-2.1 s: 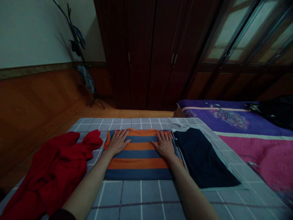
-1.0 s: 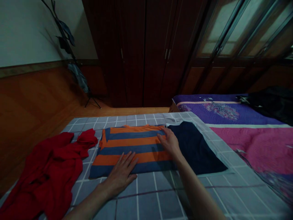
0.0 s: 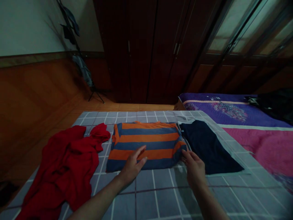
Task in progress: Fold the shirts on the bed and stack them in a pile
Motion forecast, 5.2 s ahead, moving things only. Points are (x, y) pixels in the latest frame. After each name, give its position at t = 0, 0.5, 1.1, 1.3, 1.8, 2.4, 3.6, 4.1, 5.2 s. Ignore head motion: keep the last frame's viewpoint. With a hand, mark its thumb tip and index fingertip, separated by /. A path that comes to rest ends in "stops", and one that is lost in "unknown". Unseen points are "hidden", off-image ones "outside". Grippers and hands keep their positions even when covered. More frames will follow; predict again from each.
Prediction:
orange and blue striped shirt: (146, 145) (131, 143) (130, 144) (130, 144) (141, 162) (147, 172) (147, 172) (147, 172) (145, 171)
left hand: (146, 156)/(146, 146) (116, 133)/(117, 133) (116, 140)/(114, 129) (118, 142)/(114, 134) (128, 158)/(125, 148) (164, 164)/(168, 154) (139, 197)/(142, 174) (137, 196)/(141, 174) (133, 170)/(129, 165)
right hand: (181, 149)/(181, 151) (111, 164)/(111, 161) (129, 171)/(125, 165) (148, 169)/(142, 163) (177, 180)/(168, 179) outside/(145, 189) (152, 165)/(152, 147) (140, 156)/(142, 141) (169, 181)/(171, 182)

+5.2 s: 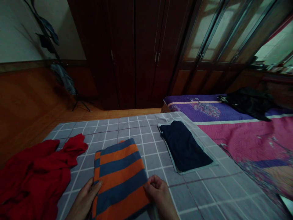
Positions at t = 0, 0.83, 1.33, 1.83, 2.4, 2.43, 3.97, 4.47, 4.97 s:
orange and blue striped shirt: (121, 178) (198, 142) (186, 141) (184, 144) stops
red T-shirt with cartoon eyes: (50, 174) (50, 174) (50, 174) (50, 174) (50, 174) (50, 174) (50, 174) (56, 175) (124, 173)
left hand: (106, 180)/(104, 175) (176, 129)/(173, 118) (176, 144)/(172, 137) unknown

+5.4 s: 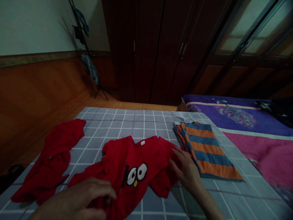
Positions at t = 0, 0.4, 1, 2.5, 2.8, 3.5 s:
red T-shirt with cartoon eyes: (130, 173) (127, 176) (121, 192) (198, 137) (183, 134) (134, 125)
left hand: (103, 218)/(115, 208) (113, 147)/(115, 139) (131, 134)/(137, 137) (122, 135)/(120, 127) unknown
right hand: (171, 160)/(170, 150) (166, 147)/(167, 141) (133, 150)/(133, 143) unknown

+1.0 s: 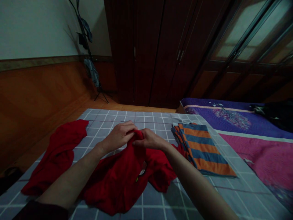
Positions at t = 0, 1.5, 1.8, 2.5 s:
red T-shirt with cartoon eyes: (128, 173) (187, 127) (177, 125) (140, 120)
left hand: (134, 131)/(138, 134) (125, 132)/(123, 125) unknown

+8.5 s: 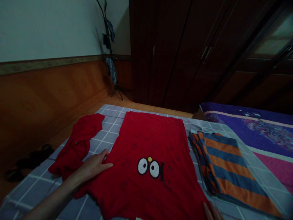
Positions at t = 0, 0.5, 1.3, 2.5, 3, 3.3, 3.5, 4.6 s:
left hand: (114, 161)/(111, 155) (97, 176)/(102, 166) (93, 169)/(92, 169) (100, 163)/(103, 151) (98, 162)/(98, 154) (92, 170)/(86, 173) (91, 169)/(84, 174) (96, 201)/(104, 191)

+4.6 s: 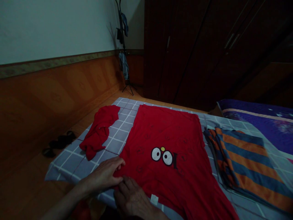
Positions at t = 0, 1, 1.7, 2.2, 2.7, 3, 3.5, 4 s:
red T-shirt with cartoon eyes: (164, 152) (164, 151) (159, 152) (161, 149) (160, 148) stops
left hand: (118, 176)/(124, 169) (135, 167)/(139, 150) outside/(200, 218) (190, 196)/(197, 202) (190, 194)/(198, 190) (190, 191)/(199, 185) (192, 201)/(209, 204) (218, 197)/(224, 200)
right hand: (117, 199)/(115, 192) (113, 205)/(115, 198) outside outside/(251, 209) (222, 198)/(223, 182) (231, 192)/(224, 190) (260, 204)/(256, 206) (241, 216)/(238, 216)

